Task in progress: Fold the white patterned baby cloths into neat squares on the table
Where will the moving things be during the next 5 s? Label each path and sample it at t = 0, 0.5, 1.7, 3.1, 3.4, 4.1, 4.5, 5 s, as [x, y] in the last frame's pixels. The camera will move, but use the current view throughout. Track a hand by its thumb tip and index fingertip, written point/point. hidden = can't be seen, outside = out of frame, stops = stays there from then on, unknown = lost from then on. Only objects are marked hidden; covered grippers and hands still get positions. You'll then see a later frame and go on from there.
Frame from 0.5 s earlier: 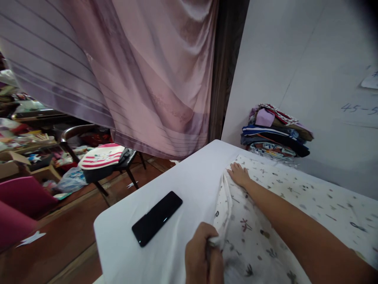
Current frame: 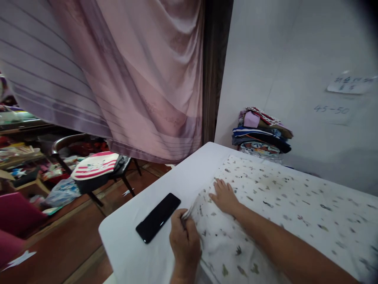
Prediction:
white patterned baby cloth: [298, 213] [360, 274] hidden outside outside outside outside outside
left hand: [187, 218]/[186, 211] [175, 213]/[174, 207] unknown
right hand: [211, 192]/[215, 182] [224, 227]/[226, 210] unknown

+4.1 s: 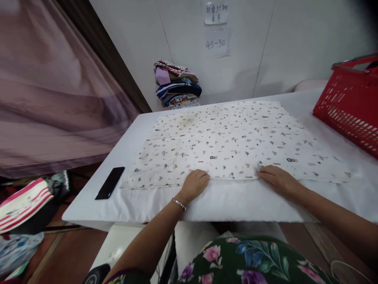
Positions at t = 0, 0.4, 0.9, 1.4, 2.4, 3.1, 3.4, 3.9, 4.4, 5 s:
white patterned baby cloth: [220, 140] [219, 140] [220, 139] [219, 140] [214, 138] [210, 140] [210, 138] [211, 138] [210, 136] [210, 139]
right hand: [264, 177]/[256, 176] [263, 172]/[261, 175] [263, 174]/[256, 172] [266, 176]/[257, 172] [276, 170]/[270, 171] [295, 172]/[284, 168] [322, 176]/[312, 172] [333, 174]/[320, 171] [359, 173]/[354, 176] [359, 174]/[363, 182]

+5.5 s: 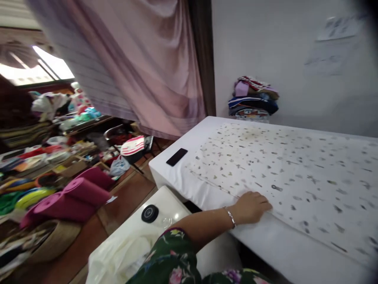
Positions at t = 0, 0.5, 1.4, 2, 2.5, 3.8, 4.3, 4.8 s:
white patterned baby cloth: [283, 166] [272, 163] [267, 164] [262, 162] [260, 162] [262, 162] [273, 163] [295, 169]
left hand: [264, 210]/[270, 208] [250, 204]/[251, 203] [210, 181]/[213, 181] [200, 179]/[204, 178] [195, 175]/[198, 175] [188, 167]/[184, 169] [186, 164]/[184, 165] unknown

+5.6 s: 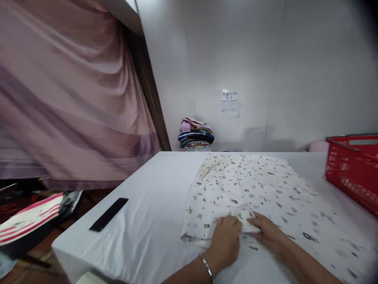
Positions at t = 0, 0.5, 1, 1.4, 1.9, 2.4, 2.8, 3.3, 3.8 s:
white patterned baby cloth: [251, 193] [265, 191] [260, 189] [265, 192] [265, 191] [263, 190] [261, 195] stops
left hand: [236, 239]/[243, 227] [240, 234]/[245, 229] [231, 230]/[238, 221] [234, 229]/[240, 225] [229, 226]/[236, 225] [229, 234]/[238, 235] [222, 237]/[226, 230] [224, 238]/[224, 235] [221, 239]/[222, 226]
right hand: [246, 218]/[241, 213] [343, 220]/[343, 214] [350, 237]/[353, 232] [354, 212]/[356, 211] outside outside outside outside outside

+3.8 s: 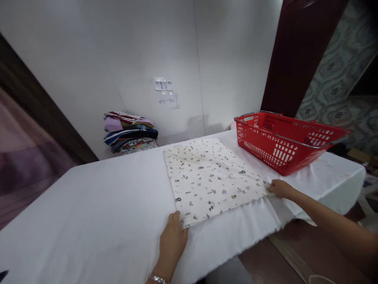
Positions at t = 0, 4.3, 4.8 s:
white patterned baby cloth: [206, 174] [177, 198] [161, 136]
left hand: [181, 227]/[180, 215] outside [39, 94]/[35, 90]

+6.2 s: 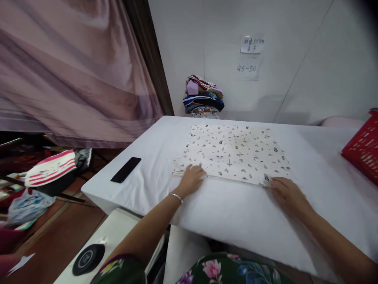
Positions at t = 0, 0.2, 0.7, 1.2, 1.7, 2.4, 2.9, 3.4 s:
left hand: [201, 180]/[207, 175] [222, 179]/[224, 177] [223, 171]/[224, 172] [222, 168]/[222, 168] [221, 175]/[222, 174] [218, 174]/[219, 176] [219, 177]/[223, 175] [218, 176]/[223, 175]
right hand: [273, 189]/[268, 184] [259, 185]/[253, 181] [261, 177]/[256, 175] [263, 174]/[257, 171] [261, 183]/[253, 179] [265, 181]/[257, 180] [284, 165]/[278, 166] [280, 154]/[280, 157]

